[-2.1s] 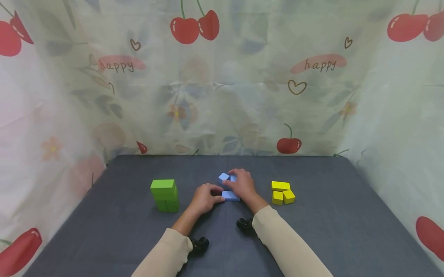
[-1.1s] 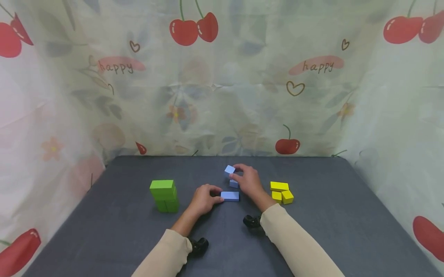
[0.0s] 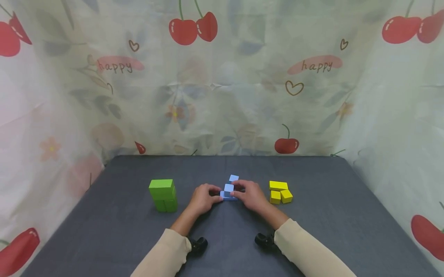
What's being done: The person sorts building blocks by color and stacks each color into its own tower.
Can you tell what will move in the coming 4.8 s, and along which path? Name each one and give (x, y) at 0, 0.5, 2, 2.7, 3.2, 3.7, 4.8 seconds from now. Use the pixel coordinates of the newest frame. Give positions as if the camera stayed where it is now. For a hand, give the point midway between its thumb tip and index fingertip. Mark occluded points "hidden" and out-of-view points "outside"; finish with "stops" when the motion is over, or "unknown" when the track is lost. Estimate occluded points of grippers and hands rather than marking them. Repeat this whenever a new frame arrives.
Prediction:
light blue cube: (234, 179) (234, 179) (234, 181) (236, 187) (235, 190) hidden (233, 190)
right hand: (231, 186) (229, 187) (236, 178) (239, 183) (238, 186) unknown

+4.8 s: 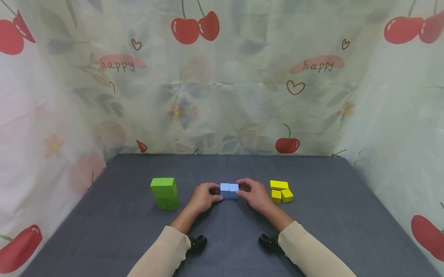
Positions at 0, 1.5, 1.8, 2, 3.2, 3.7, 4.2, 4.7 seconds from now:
left hand: (222, 190) (218, 190) (217, 197) (218, 201) (256, 204) (264, 195) (272, 191) (272, 192)
right hand: (236, 185) (240, 186) (244, 188) (248, 192) (281, 191) (278, 192) stops

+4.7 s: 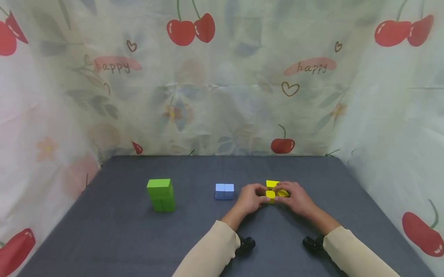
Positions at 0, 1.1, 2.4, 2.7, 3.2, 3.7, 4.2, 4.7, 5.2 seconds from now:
right hand: (272, 192) (281, 189) (278, 193) (279, 193) (282, 186) (282, 183) (279, 183) (282, 183) (284, 183)

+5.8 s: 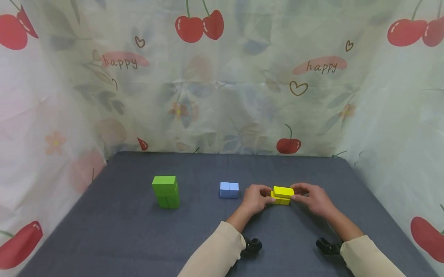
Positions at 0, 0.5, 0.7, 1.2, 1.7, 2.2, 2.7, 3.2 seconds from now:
left hand: (272, 193) (272, 192) (272, 192) (271, 193) (271, 192) (270, 197) (257, 210) (229, 226)
right hand: (288, 191) (287, 191) (287, 192) (286, 191) (286, 191) (291, 192) (292, 201) (301, 206)

